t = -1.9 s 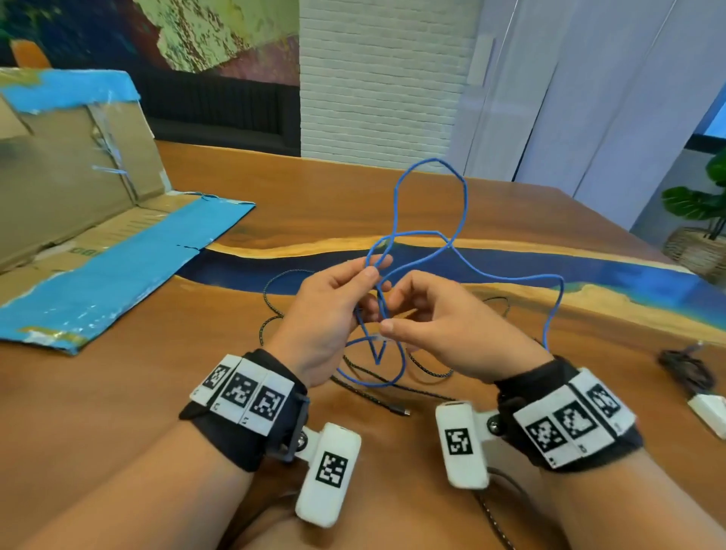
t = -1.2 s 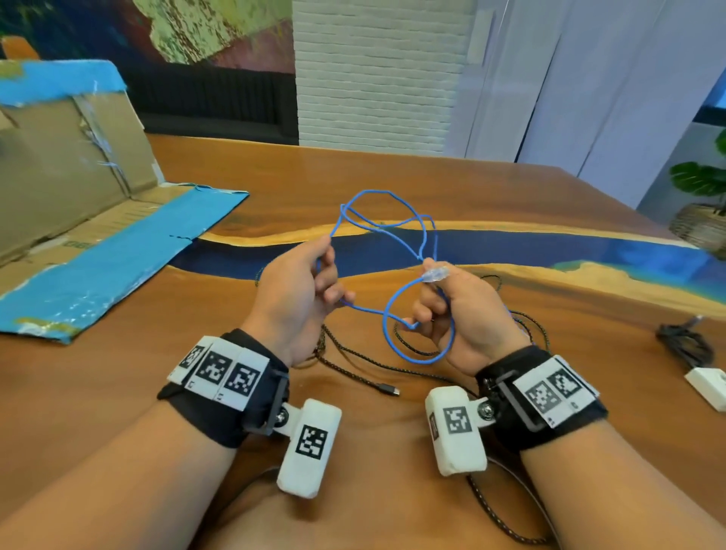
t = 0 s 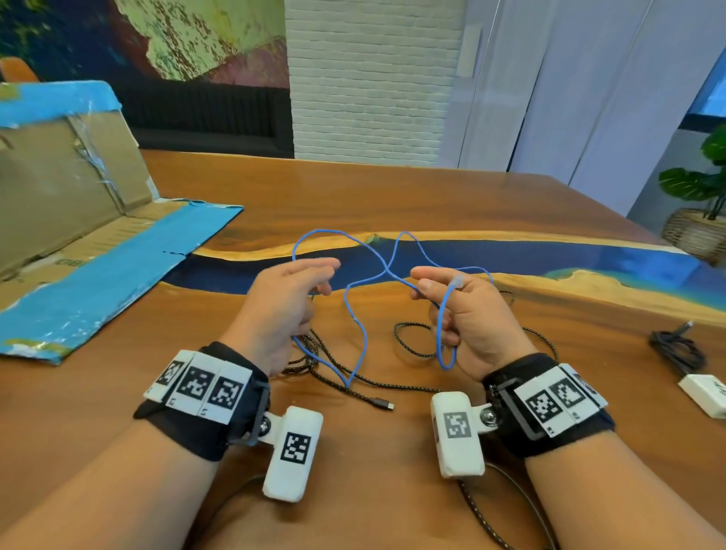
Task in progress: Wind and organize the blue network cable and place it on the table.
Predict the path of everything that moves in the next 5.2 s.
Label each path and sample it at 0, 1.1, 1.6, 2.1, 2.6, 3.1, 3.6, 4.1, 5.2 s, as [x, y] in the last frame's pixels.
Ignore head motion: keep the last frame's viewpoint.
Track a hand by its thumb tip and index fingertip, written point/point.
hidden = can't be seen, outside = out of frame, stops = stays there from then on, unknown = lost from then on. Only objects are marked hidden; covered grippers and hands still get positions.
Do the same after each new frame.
blue network cable: [386, 270] [387, 268] [385, 272] [375, 298] [402, 262] [351, 317] [381, 312] [397, 307] [389, 307]
left hand: [325, 265]/[339, 262] [358, 269]/[367, 283] [340, 259]/[356, 252] [353, 269]/[361, 269] [329, 253]/[316, 290] [328, 248]/[357, 243] [366, 283]/[387, 312] [369, 277]/[397, 293] [366, 281]/[383, 321]
right hand: [422, 284]/[413, 276] [403, 290]/[390, 268] [393, 299]/[386, 316] [392, 311]/[384, 297] [438, 267]/[428, 281] [347, 359]/[356, 387] [402, 270]/[395, 293] [414, 262]/[408, 278] [425, 258]/[429, 285]

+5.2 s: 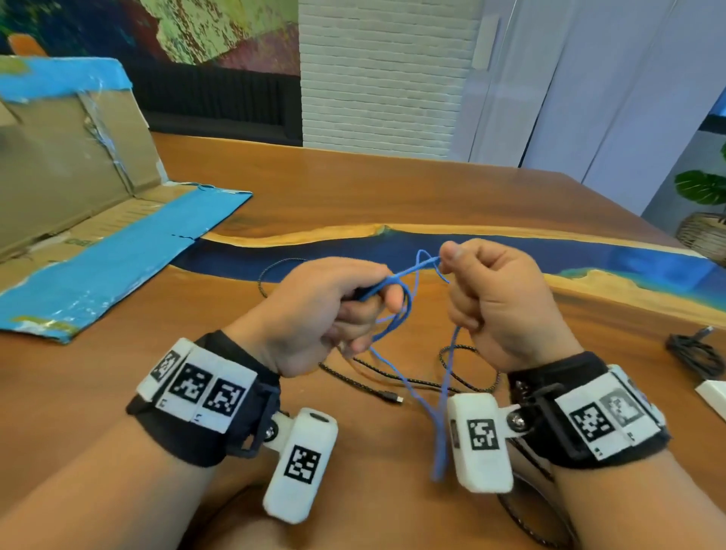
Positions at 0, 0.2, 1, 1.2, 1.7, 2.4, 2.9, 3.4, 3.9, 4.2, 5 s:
blue network cable: [405, 297] [387, 263] [399, 300] [387, 299] [366, 298] [371, 287] [394, 271] [343, 289] [392, 287] [383, 279] [374, 306]
left hand: [382, 270]/[399, 312] [356, 232]/[399, 232] [394, 298]/[393, 338] [379, 257]/[365, 299] [353, 233]/[374, 227] [359, 266]/[360, 295] [353, 225]/[402, 239] [345, 253]/[367, 257] [388, 264]/[387, 308] [352, 224]/[369, 271] [386, 271]/[386, 334]
right hand: [445, 248]/[448, 277] [413, 276]/[390, 272] [423, 276]/[450, 297] [458, 255]/[465, 272] [373, 326]/[357, 315] [441, 265]/[425, 248] [442, 261]/[425, 263] [369, 329]/[353, 328] [468, 245]/[461, 218] [476, 242]/[458, 223] [408, 286]/[401, 290]

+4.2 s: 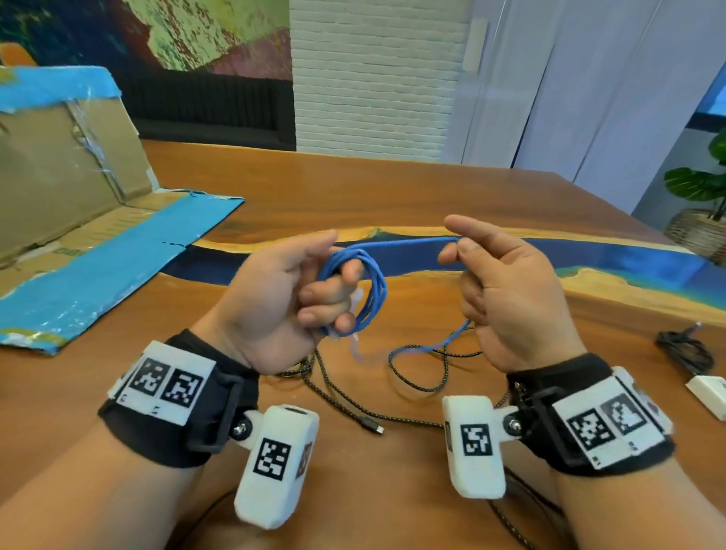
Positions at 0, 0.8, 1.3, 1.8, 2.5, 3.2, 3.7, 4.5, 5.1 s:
blue network cable: [372, 284] [364, 311] [361, 280] [368, 287] [392, 313] [374, 283] [374, 278] [385, 319] [373, 311]
left hand: [340, 229]/[356, 276] [376, 275]/[377, 338] [330, 221]/[330, 267] [348, 236]/[346, 283] [381, 261]/[379, 311] [342, 238]/[362, 274] [348, 245]/[363, 281] [382, 281]/[379, 323] [370, 283]/[370, 304]
right hand: [465, 244]/[447, 226] [397, 290]/[390, 294] [408, 310]/[390, 308] [458, 243]/[437, 249] [410, 280]/[382, 282] [394, 326]/[376, 266] [369, 333]/[357, 302] [586, 187]/[590, 193] [559, 204]/[558, 193]

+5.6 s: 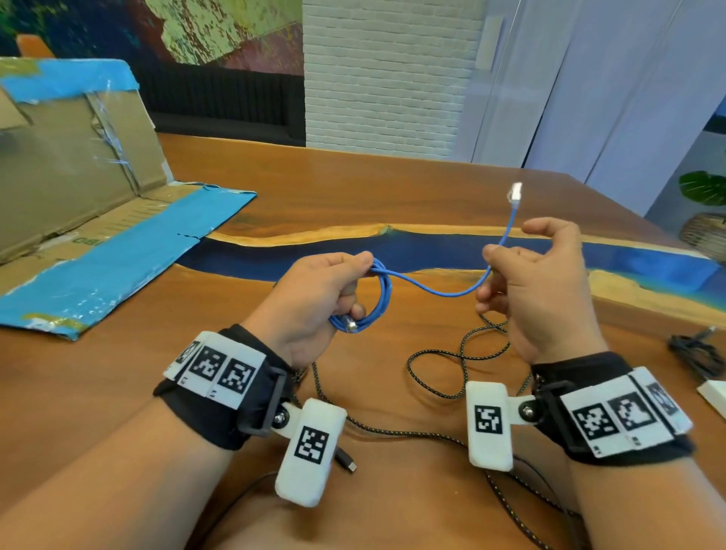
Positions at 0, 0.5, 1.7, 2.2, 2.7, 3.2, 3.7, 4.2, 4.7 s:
blue network cable: [381, 293] [389, 284] [399, 288] [380, 263] [385, 277] [360, 276] [383, 279] [379, 261] [373, 265]
left hand: [367, 256]/[378, 276] [372, 247]/[383, 263] [381, 256]/[390, 277] [359, 240]/[375, 261] [372, 247]/[376, 267] [337, 241]/[357, 250] [369, 244]/[371, 260] [353, 221]/[361, 238] [348, 228]/[366, 240]
right hand: [492, 250]/[519, 224] [457, 254]/[449, 248] [408, 283]/[425, 268] [372, 331]/[357, 278] [381, 302]/[381, 264] [500, 216]/[480, 230] [397, 304]/[396, 322] [400, 284]/[385, 272] [388, 285]/[372, 277]

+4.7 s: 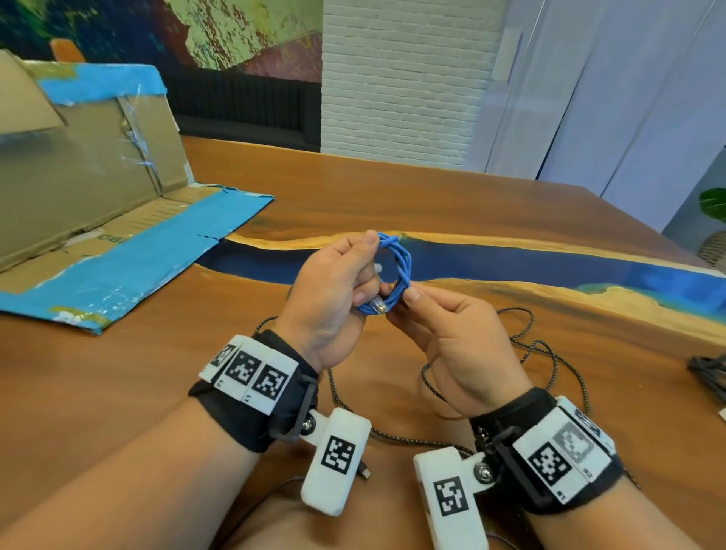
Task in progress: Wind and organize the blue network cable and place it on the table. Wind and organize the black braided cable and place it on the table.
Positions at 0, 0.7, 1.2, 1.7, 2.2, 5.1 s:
blue network cable: [392, 273] [402, 283] [408, 293] [447, 267] [413, 291] hidden
left hand: [370, 236]/[388, 249] [388, 264]/[394, 251] [405, 268]/[402, 286] [390, 255]/[391, 258] [389, 261]/[402, 265] unknown
right hand: [408, 293]/[390, 285] [423, 286]/[429, 272] [406, 297]/[432, 280] [470, 264]/[478, 261] [433, 283]/[441, 278] unknown

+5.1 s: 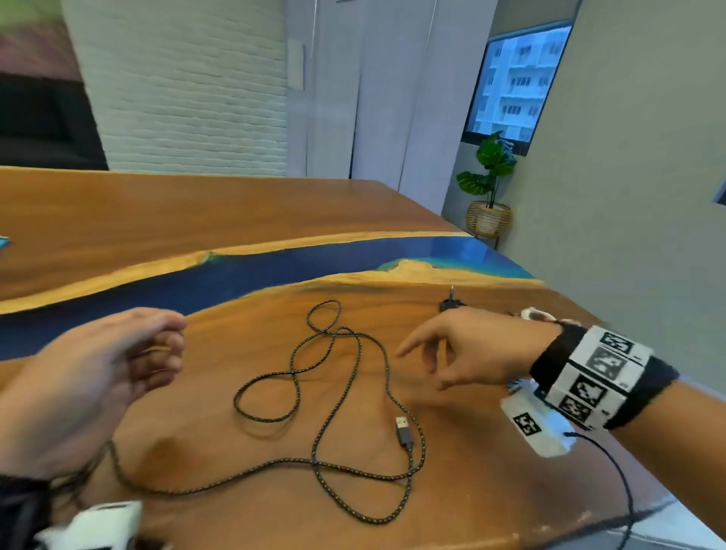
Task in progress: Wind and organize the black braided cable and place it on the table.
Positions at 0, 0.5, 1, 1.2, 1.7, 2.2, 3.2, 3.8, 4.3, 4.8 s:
black braided USB cable: [329, 414] [305, 393] [258, 311] [264, 331] [191, 386] [216, 313] [210, 317] [212, 349] [202, 326] [195, 314]

